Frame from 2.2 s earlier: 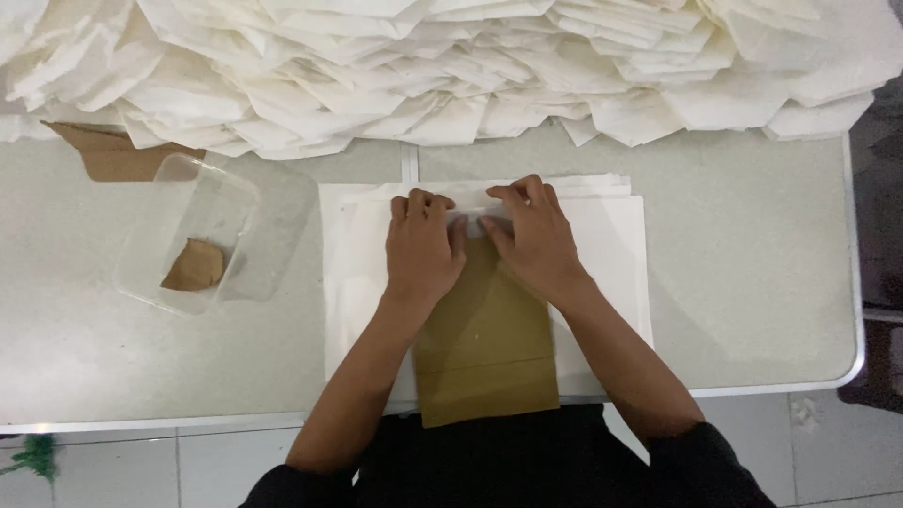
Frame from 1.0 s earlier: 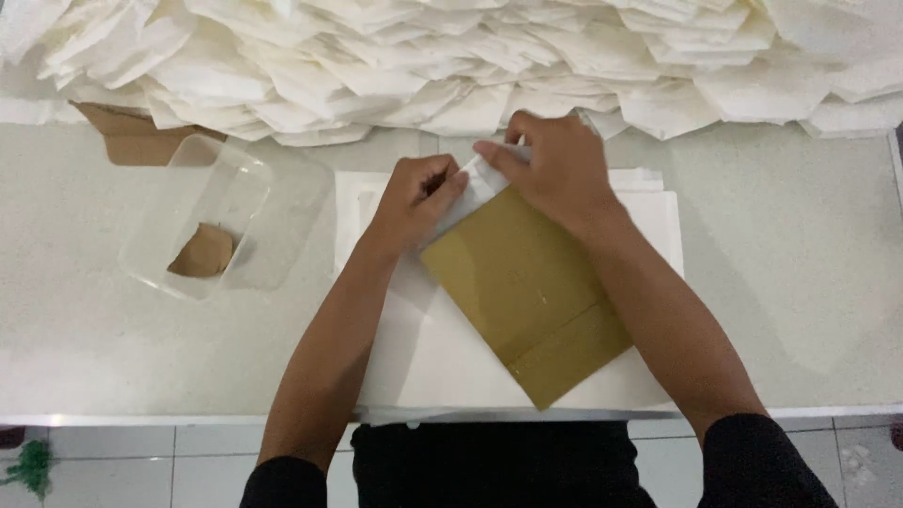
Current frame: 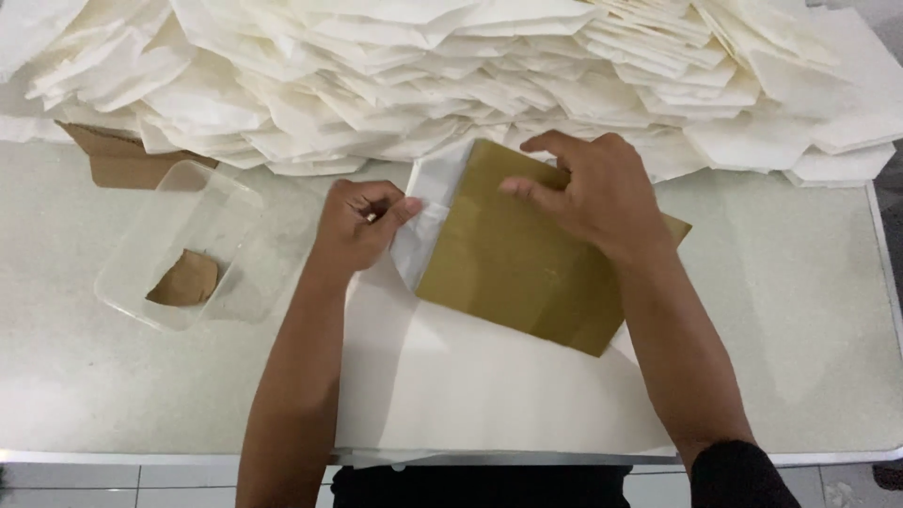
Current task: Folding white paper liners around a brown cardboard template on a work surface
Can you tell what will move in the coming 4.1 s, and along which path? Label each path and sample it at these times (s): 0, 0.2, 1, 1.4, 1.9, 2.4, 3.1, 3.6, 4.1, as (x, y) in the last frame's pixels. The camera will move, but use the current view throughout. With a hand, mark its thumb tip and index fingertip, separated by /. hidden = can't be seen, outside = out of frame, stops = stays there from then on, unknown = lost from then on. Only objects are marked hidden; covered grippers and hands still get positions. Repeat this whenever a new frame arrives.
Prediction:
brown cardboard template: (543, 251) (531, 244) (508, 233) (483, 235) (520, 234) (562, 324) (499, 288) stops
folded white paper liner: (433, 212) (424, 202) (418, 194) (395, 196) (362, 174) (442, 200) (484, 265) (503, 101) outside
left hand: (419, 198)/(404, 227) (410, 185)/(398, 211) (399, 186)/(376, 202) (381, 177)/(357, 195) (279, 131)/(259, 158) (308, 119)/(274, 157) (457, 197)/(440, 200) unknown
right hand: (508, 182)/(530, 155) (526, 165)/(537, 155) (623, 101)/(558, 155) (599, 121)/(533, 163) (574, 132)/(544, 143) (551, 147)/(554, 170) (536, 167)/(538, 178) unknown

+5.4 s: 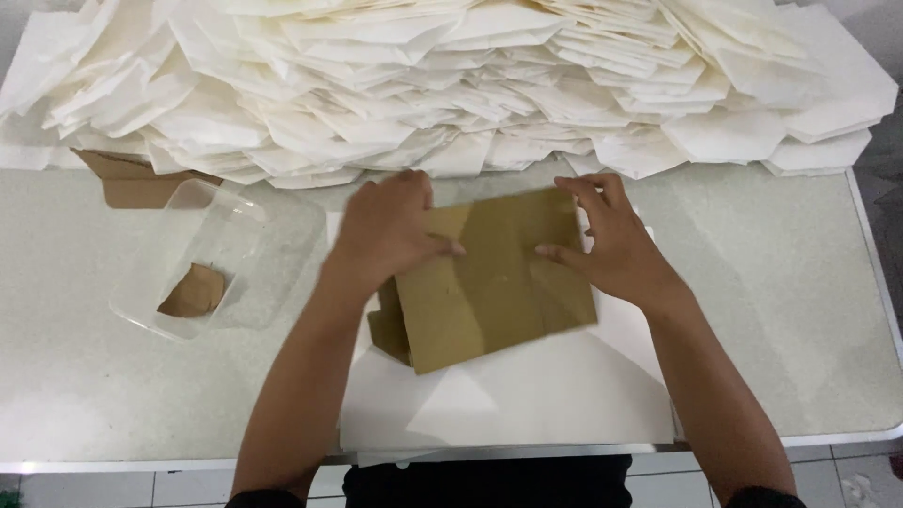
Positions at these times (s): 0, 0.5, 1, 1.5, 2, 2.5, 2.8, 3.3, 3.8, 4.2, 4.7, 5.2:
brown cardboard template: (491, 278) (457, 270) (537, 226) (493, 242) (496, 239) (493, 237) stops
white paper sheet: (508, 374) (508, 374) (508, 374) (508, 374) (508, 374) (508, 374) (508, 374) (508, 374) (508, 374) (508, 374) (508, 374) (407, 327)
left hand: (450, 253)/(424, 212) (413, 191)/(417, 181) (415, 266)/(402, 225) (425, 270)/(405, 229) (395, 235)/(401, 232) (396, 233)/(397, 217) (399, 248)/(374, 228) (398, 248)/(369, 246) (400, 253)/(363, 245) (396, 254)/(362, 247) (394, 250)/(357, 265) (385, 255)/(351, 232)
right hand: (540, 250)/(556, 183) (493, 338)/(460, 289) (639, 178)/(637, 154) (571, 176)/(555, 171) (595, 178)/(569, 162) (573, 164)/(549, 150) (569, 155)/(543, 139) (560, 151)/(534, 139) (560, 151)/(537, 138) (556, 155)/(538, 133) (557, 153)/(539, 127) (553, 157)/(543, 151)

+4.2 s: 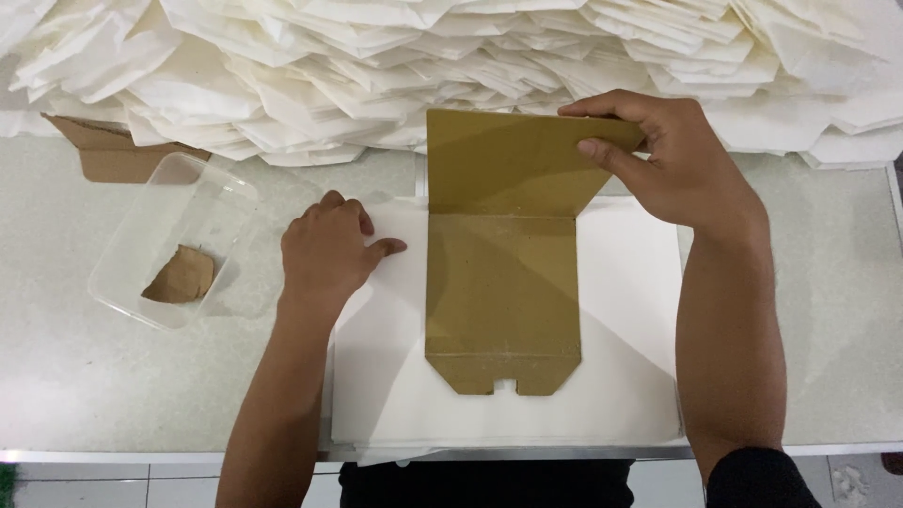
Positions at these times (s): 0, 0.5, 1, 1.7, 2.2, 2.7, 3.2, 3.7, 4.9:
brown cardboard template: (502, 230) (503, 229) (502, 230) (511, 231) (519, 214) (513, 211) (505, 210) (497, 209) (493, 207)
white paper sheet: (595, 325) (595, 325) (413, 332) (425, 335) (493, 336) (489, 337) (490, 334) (469, 330) (469, 328)
left hand: (400, 244)/(363, 234) (397, 238)/(357, 254) (389, 246)/(352, 220) (459, 251)/(432, 226) (492, 249)/(484, 245) (502, 292)/(515, 257) (464, 271)/(470, 229) (437, 243)/(385, 202) (462, 181)/(379, 123)
right hand: (584, 143)/(565, 117) (585, 141)/(566, 110) (580, 146)/(569, 138) (585, 137)/(567, 124) (589, 135)/(576, 126) (584, 137)/(581, 140) (582, 127)/(574, 123) (587, 125)/(579, 118) (567, 156)/(581, 84)

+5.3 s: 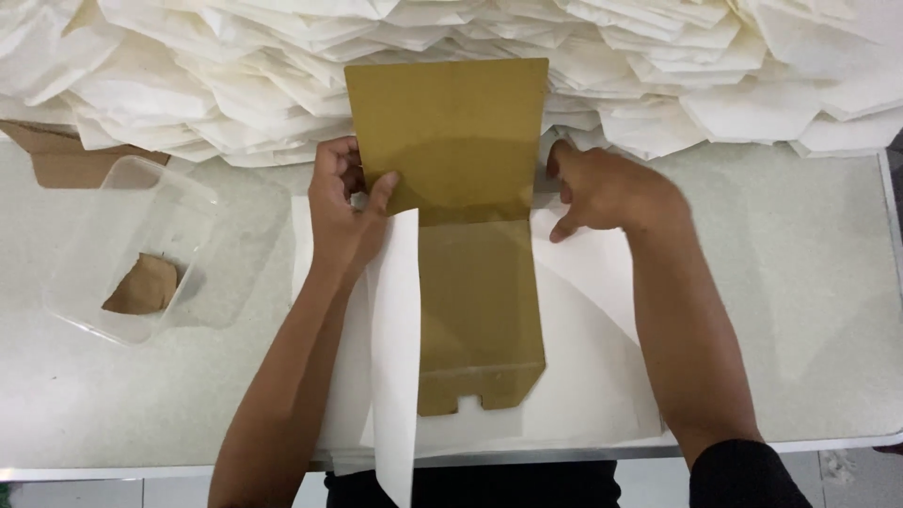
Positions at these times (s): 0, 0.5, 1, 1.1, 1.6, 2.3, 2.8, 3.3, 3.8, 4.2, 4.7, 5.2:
white paper sheet: (404, 336) (404, 336) (552, 320) (555, 321) (551, 331) (546, 333) (552, 340) (523, 349) (479, 343) (474, 343) (472, 344) (464, 343)
left hand: (395, 173)/(367, 144) (387, 171)/(361, 150) (393, 172)/(370, 153) (394, 171)/(372, 153) (387, 168)/(383, 140) (384, 175)/(376, 138) (395, 175)/(388, 129) (395, 174)/(385, 132) (393, 173)/(380, 133) (393, 175)/(384, 135) (393, 176)/(379, 134) (390, 189)/(328, 141)
right hand: (554, 239)/(561, 175) (553, 229)/(563, 204) (570, 207)/(569, 208) (569, 203)/(567, 206) (557, 218)/(564, 206) (561, 228)/(568, 217) (574, 219)/(574, 204) (493, 222)/(493, 219) (491, 276)/(483, 255) (471, 285)/(457, 252) (468, 285)/(459, 252) (462, 288)/(429, 262)

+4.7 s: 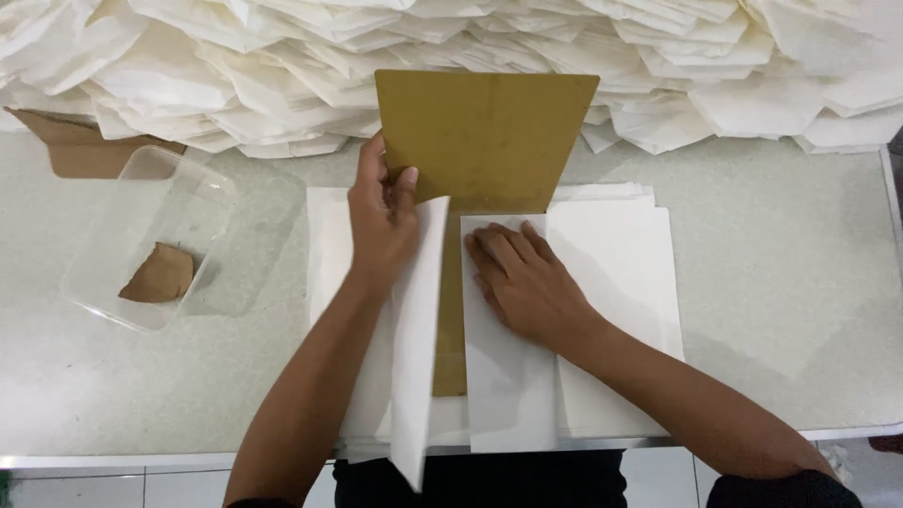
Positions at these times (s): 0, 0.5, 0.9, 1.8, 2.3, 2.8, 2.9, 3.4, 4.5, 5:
left hand: (408, 169)/(396, 128) (405, 182)/(347, 134) (408, 228)/(405, 210) (408, 282)/(401, 242) (416, 412)/(405, 406) (444, 344)/(441, 341) (463, 311)/(470, 302) (487, 281)/(511, 259) (488, 280)/(498, 253) (503, 332)/(482, 285)
right hand: (479, 278)/(470, 245) (473, 280)/(442, 254) (476, 274)/(473, 252) (484, 264)/(462, 245) (492, 259)/(467, 246) (489, 260)/(467, 248) (505, 251)/(482, 239) (545, 241)/(568, 211) (524, 283)/(557, 213) (569, 191)/(576, 164)

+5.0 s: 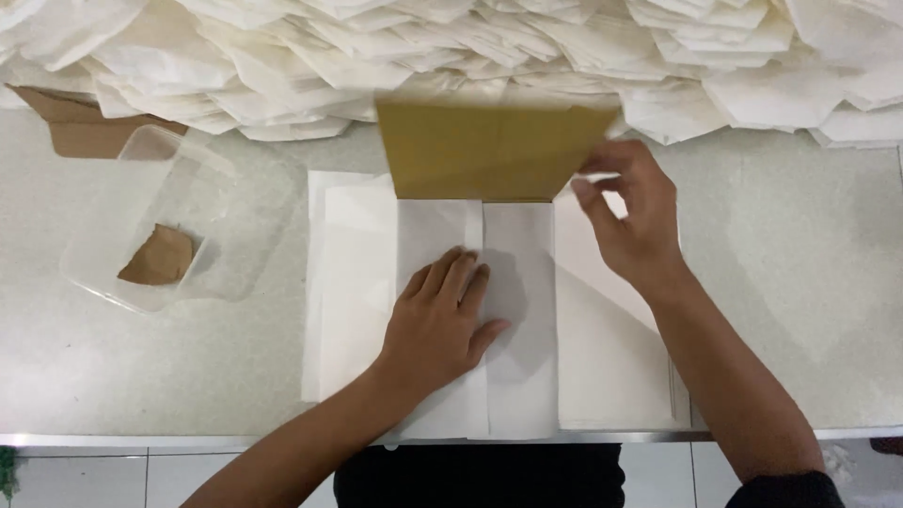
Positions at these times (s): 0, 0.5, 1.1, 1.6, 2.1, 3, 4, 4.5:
brown cardboard template: (477, 181) (481, 245) (477, 244) (477, 238) (456, 202) (488, 354) (514, 335) (513, 335)
white paper sheet: (477, 317) (513, 377) (478, 385) (484, 387) (530, 355) (484, 200) (523, 185) (519, 187)
left hand: (505, 321)/(485, 273) (526, 392)/(509, 338) (469, 332)/(444, 262) (469, 338)/(446, 257) (305, 227)/(374, 228) (409, 247)/(396, 261) (446, 174)/(447, 179) (438, 138)/(440, 147)
right hand: (577, 178)/(586, 151) (568, 278)/(562, 274) (544, 246)/(562, 202) (542, 230)/(561, 165) (548, 166)/(536, 120) (372, 414)/(393, 382) (400, 368)/(439, 365) (399, 366)/(438, 366)

